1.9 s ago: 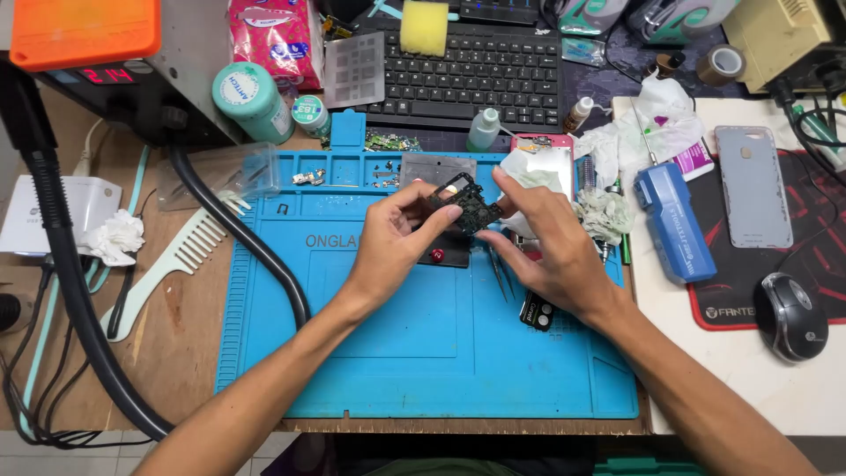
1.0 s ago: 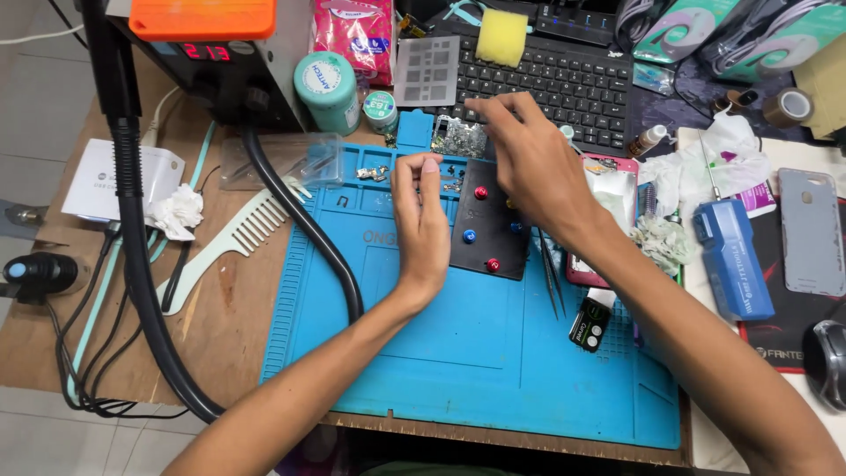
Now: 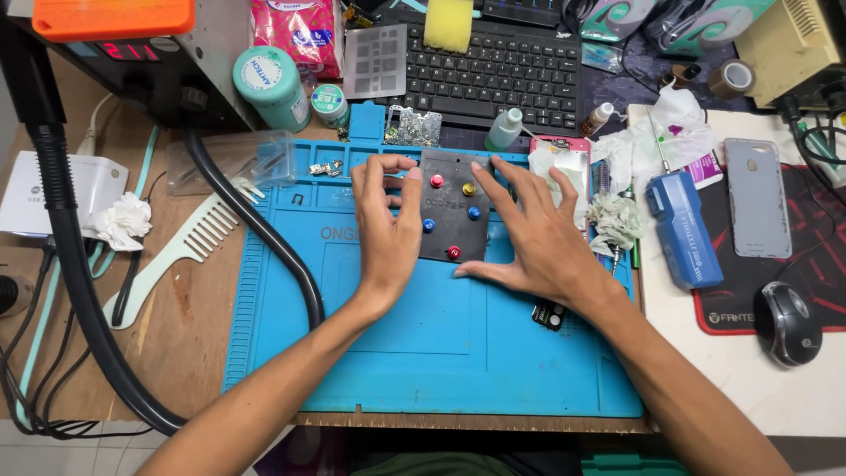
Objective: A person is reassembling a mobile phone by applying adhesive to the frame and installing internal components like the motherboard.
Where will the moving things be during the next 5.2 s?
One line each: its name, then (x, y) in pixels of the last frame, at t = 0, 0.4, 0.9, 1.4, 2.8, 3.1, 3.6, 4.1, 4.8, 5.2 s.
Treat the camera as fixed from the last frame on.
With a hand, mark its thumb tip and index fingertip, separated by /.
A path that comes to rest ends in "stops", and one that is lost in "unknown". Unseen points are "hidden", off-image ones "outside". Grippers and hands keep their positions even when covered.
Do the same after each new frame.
black board holder with colored pegs: (452, 209) (455, 209) (452, 205) (448, 208) (346, 98) (182, 22) (141, 4) outside stops
left hand: (412, 168)/(412, 169) (412, 172)/(408, 166) (401, 163)/(385, 146) (417, 152)/(427, 187) (222, 71)/(236, 80) outside/(4, 43) outside (168, 91)/(176, 113) (183, 95)/(192, 113) (180, 94)/(202, 118)
right hand: (457, 268)/(473, 168) (457, 270)/(481, 164) (449, 289)/(479, 182) (446, 293)/(487, 180) (351, 181)/outside (233, 95)/outside (164, 45)/outside (245, 196)/(210, 63) (345, 351)/(320, 305) (350, 354)/(325, 308)

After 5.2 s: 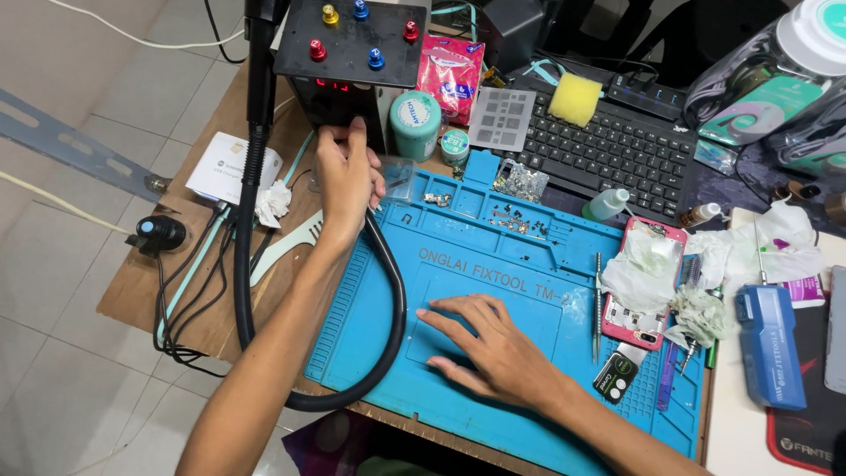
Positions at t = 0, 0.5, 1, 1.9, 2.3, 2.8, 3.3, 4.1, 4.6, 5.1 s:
white tissue: (640, 271) (640, 271) (640, 271) (640, 271) (666, 285) (672, 269) (725, 251) stops
crumpled stained tissue: (698, 315) (698, 315) (698, 315) (698, 315) (702, 312) (706, 310) (711, 307) (780, 293) stops
precision screwdriver: (689, 353) (689, 353) (689, 353) (689, 353) hidden hidden hidden (716, 314) (712, 306) (752, 282)
metal tweezers: (598, 305) (598, 305) (598, 305) (598, 305) (598, 305) (598, 305) (598, 305) (598, 305) (598, 305) (615, 309)
left hand: (356, 119)/(362, 138) (358, 119)/(359, 138) (364, 118)/(359, 138) (599, 276)/(604, 286) (732, 308)/(745, 303) (665, 256)/(660, 259) (642, 261)/(657, 245) (632, 260)/(651, 241) (614, 261)/(653, 238) (624, 254)/(648, 223)
right hand: (430, 360)/(422, 316) (431, 359)/(421, 313) (429, 359)/(420, 312) (531, 297)/(513, 293) (680, 296)/(680, 325) (706, 276)/(715, 272) (690, 303)/(700, 274) (712, 317)/(718, 279) (709, 306)/(717, 277) (752, 291)/(739, 258)

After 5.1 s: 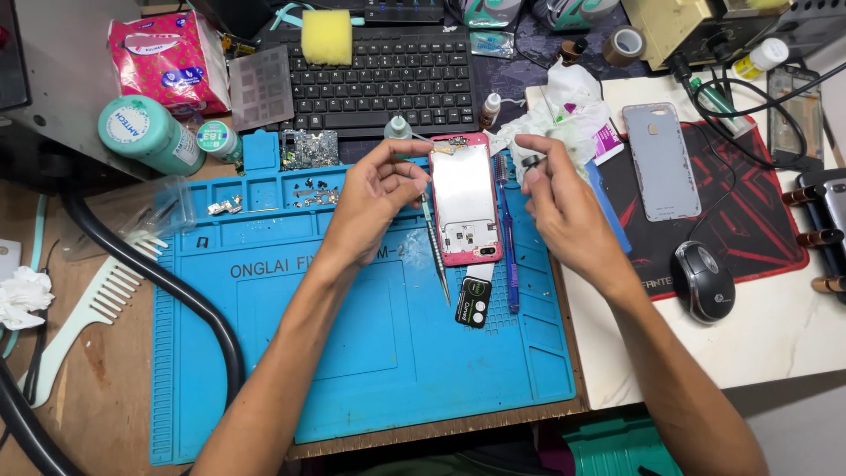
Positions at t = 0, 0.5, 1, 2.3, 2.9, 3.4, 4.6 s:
pink phone frame: (465, 200) (465, 200) (468, 201) (469, 239) (395, 287) (388, 283) (388, 283)
gray phone back cover: (662, 161) (662, 161) (662, 161) (661, 153) (485, 199) (479, 212) (475, 196)
precision screwdriver: (533, 164) (530, 208) (540, 182) (681, 152) (503, 235) (504, 200) (434, 168)
metal tweezers: (434, 245) (479, 195) (520, 165) hidden hidden hidden hidden
left hand: (421, 186)/(428, 145) (449, 175)/(449, 150) (445, 192)/(444, 159) (468, 205)/(476, 184) (404, 259)/(411, 230) (397, 236)/(410, 214) (397, 179)/(412, 174)
right hand: (538, 172)/(519, 144) (484, 217)/(482, 208) (520, 192)/(540, 181) (632, 162)/(689, 134) (471, 227)/(502, 184) (508, 205)/(508, 194) (419, 186)/(438, 138)

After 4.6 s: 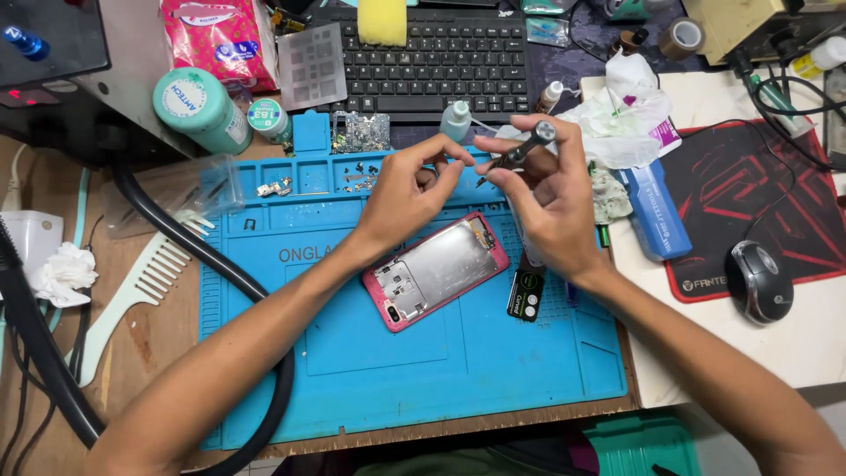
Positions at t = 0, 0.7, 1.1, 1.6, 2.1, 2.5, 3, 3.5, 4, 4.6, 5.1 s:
precision screwdriver: (521, 151) (488, 195) (481, 191) (492, 192) (486, 192) (491, 180) (497, 182) (499, 184) (496, 185) (496, 190) (492, 193)
left hand: (456, 164)/(472, 160) (462, 136)/(487, 129) (476, 160)/(511, 153) (455, 169)/(473, 174) (449, 165)/(465, 171) (464, 175)/(477, 179) (468, 173)/(479, 177) (483, 185)/(495, 142) (465, 145)/(476, 154) (453, 181)/(472, 175) (464, 201)/(478, 197)
right hand: (489, 172)/(515, 121) (475, 212)/(499, 170) (479, 219)/(488, 179) (489, 201)/(506, 177) (477, 210)/(500, 172) (484, 201)/(509, 156) (496, 199)/(518, 162) (501, 194)/(509, 157) (481, 205)/(504, 166) (486, 203)/(509, 169) (487, 210)/(509, 175)

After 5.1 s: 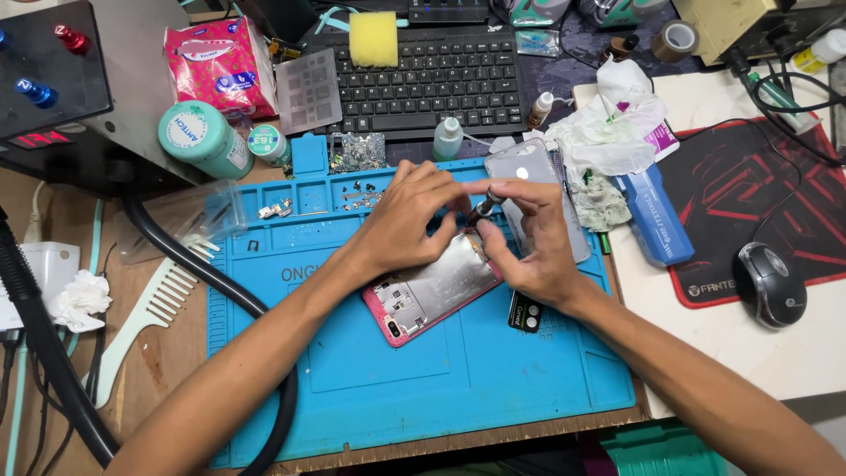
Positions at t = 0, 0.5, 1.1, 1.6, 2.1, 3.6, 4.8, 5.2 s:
pink phone frame: (435, 286) (436, 286) (434, 285) (436, 286) (435, 287) (437, 290) (437, 290) (456, 278)
gray phone back cover: (535, 200) (535, 200) (535, 200) (535, 200) (535, 200) (354, 247) (313, 232) (313, 232)
precision screwdriver: (482, 208) (479, 208) (495, 195) (484, 201) (518, 178) (399, 211) (503, 177) (551, 187)
left hand: (457, 216)/(471, 211) (456, 231)/(471, 217) (465, 239)/(463, 222) (437, 219)/(454, 218) (469, 221)/(464, 222) (283, 196)/(275, 196) (415, 210)/(426, 198) (486, 310)/(471, 233)
right hand: (479, 224)/(497, 190) (479, 221)/(493, 190) (488, 214)/(513, 168) (479, 218)/(494, 178) (508, 193)/(549, 146) (368, 234)/(375, 222) (486, 198)/(497, 156) (535, 203)/(580, 148)

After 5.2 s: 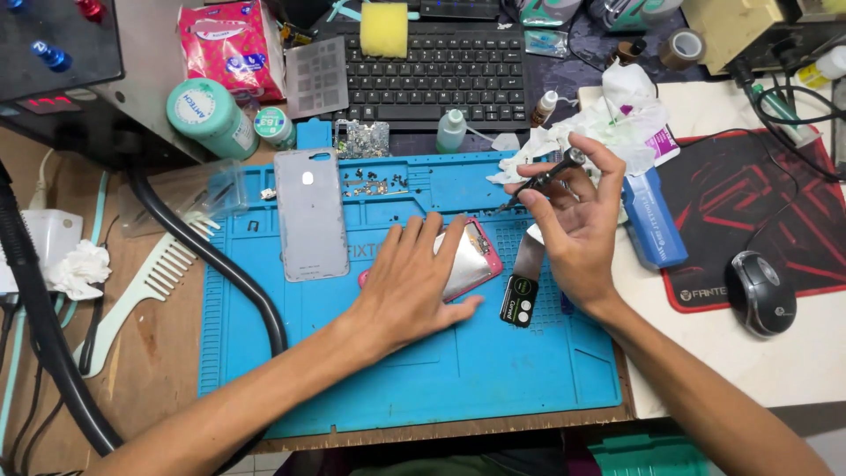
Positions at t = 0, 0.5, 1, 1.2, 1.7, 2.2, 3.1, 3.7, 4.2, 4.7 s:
pink phone frame: (447, 264) (456, 255) (457, 238) (457, 235) (459, 234) (460, 235) (454, 244) (454, 246) stops
precision screwdriver: (545, 177) (560, 173) (553, 167) (521, 163) (519, 174) (517, 191) (520, 186) (515, 180) (506, 177) (523, 169)
left hand: (474, 298)/(464, 220) (483, 272)/(459, 214) (488, 240)/(459, 188) (489, 239)/(461, 195) (491, 236)/(462, 193) (489, 239)/(462, 196) (489, 217)/(482, 205) stops
right hand: (528, 193)/(575, 140) (539, 186)/(610, 138) (530, 182)/(586, 138) (502, 184)/(541, 134) (501, 191)/(535, 152) (503, 204)/(530, 186) (506, 192)/(534, 177) (508, 188)/(528, 171) (498, 195)/(518, 162) (514, 188)/(557, 134)

